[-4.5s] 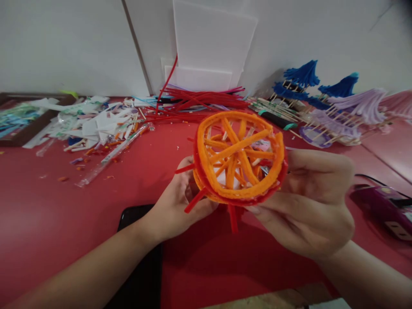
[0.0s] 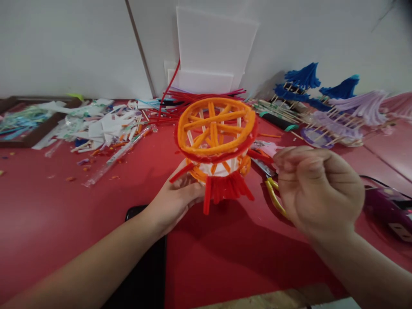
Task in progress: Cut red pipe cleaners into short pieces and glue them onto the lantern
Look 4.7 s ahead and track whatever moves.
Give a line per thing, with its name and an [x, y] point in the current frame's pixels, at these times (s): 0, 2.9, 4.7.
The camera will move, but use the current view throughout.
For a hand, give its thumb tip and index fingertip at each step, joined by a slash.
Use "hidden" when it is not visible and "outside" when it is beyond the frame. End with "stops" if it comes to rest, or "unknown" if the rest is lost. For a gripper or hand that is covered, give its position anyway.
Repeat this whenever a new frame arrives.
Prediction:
orange and red pipe cleaner lantern: [217, 153] [180, 144] [188, 145]
pink hot glue gun: [267, 150] [291, 213] [293, 207]
left hand: [218, 189]/[212, 173] [212, 184]/[189, 153] [207, 179]/[183, 146]
right hand: [299, 153]/[292, 164] [262, 199]/[253, 188] [277, 193]/[274, 196]

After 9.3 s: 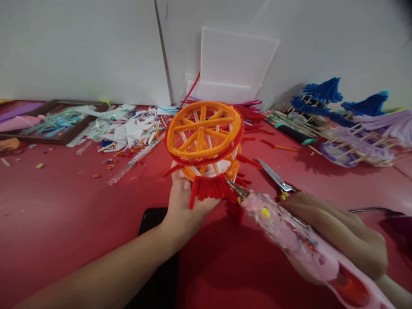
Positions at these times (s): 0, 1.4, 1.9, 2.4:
left hand: [246, 188]/[228, 164] [235, 194]/[224, 185] [237, 199]/[218, 197] [233, 198]/[218, 189]

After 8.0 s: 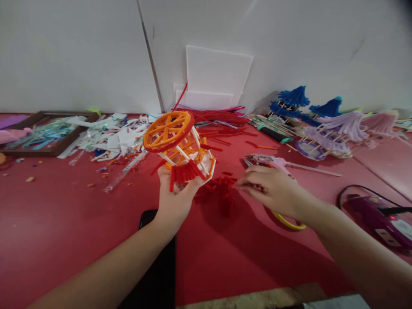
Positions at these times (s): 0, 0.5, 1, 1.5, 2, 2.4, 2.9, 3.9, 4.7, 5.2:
orange and red pipe cleaner lantern: [180, 150] [181, 151] [199, 157] [208, 157] [208, 158] [202, 156] [208, 159] stops
short red pipe cleaner piece: hidden [231, 182] [240, 170] [235, 178] [234, 177] [234, 171] [238, 175] [241, 178] [242, 179] [239, 175]
left hand: [204, 175]/[182, 168] [203, 175]/[181, 169] [213, 192]/[195, 176] [219, 196]/[194, 167] [219, 198]/[200, 170] [224, 191]/[213, 176] [226, 201]/[218, 181] [230, 203]/[216, 177] [223, 198]/[206, 173] [225, 199]/[212, 177]
right hand: [244, 184]/[238, 189] [239, 180]/[233, 185] [251, 174]/[245, 173] [242, 182]/[238, 184] [243, 180]/[237, 179] [242, 178]/[238, 176] [242, 180]/[242, 184] [247, 180]/[252, 188] [241, 183]/[249, 184] [244, 178]/[243, 185]

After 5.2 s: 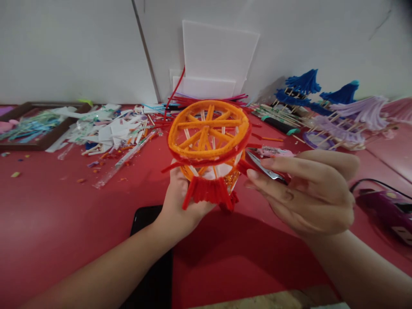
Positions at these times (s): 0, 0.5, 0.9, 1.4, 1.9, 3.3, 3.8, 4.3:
orange and red pipe cleaner lantern: [209, 150] [195, 146] [184, 142] [196, 148] [204, 152] [202, 149] [214, 151] hidden
short red pipe cleaner piece: [243, 168] [229, 156] [219, 148] [235, 160] hidden [240, 164] [248, 172] hidden
short red pipe cleaner piece: hidden hidden hidden [247, 176] [234, 186] [231, 186] [236, 189] [239, 188]
right hand: [249, 172]/[248, 180] [257, 167]/[255, 156] [243, 171]/[240, 176] [252, 183]/[250, 182] [237, 190]/[250, 177] [237, 196]/[249, 187] [249, 196]/[237, 202] [254, 202]/[243, 209]

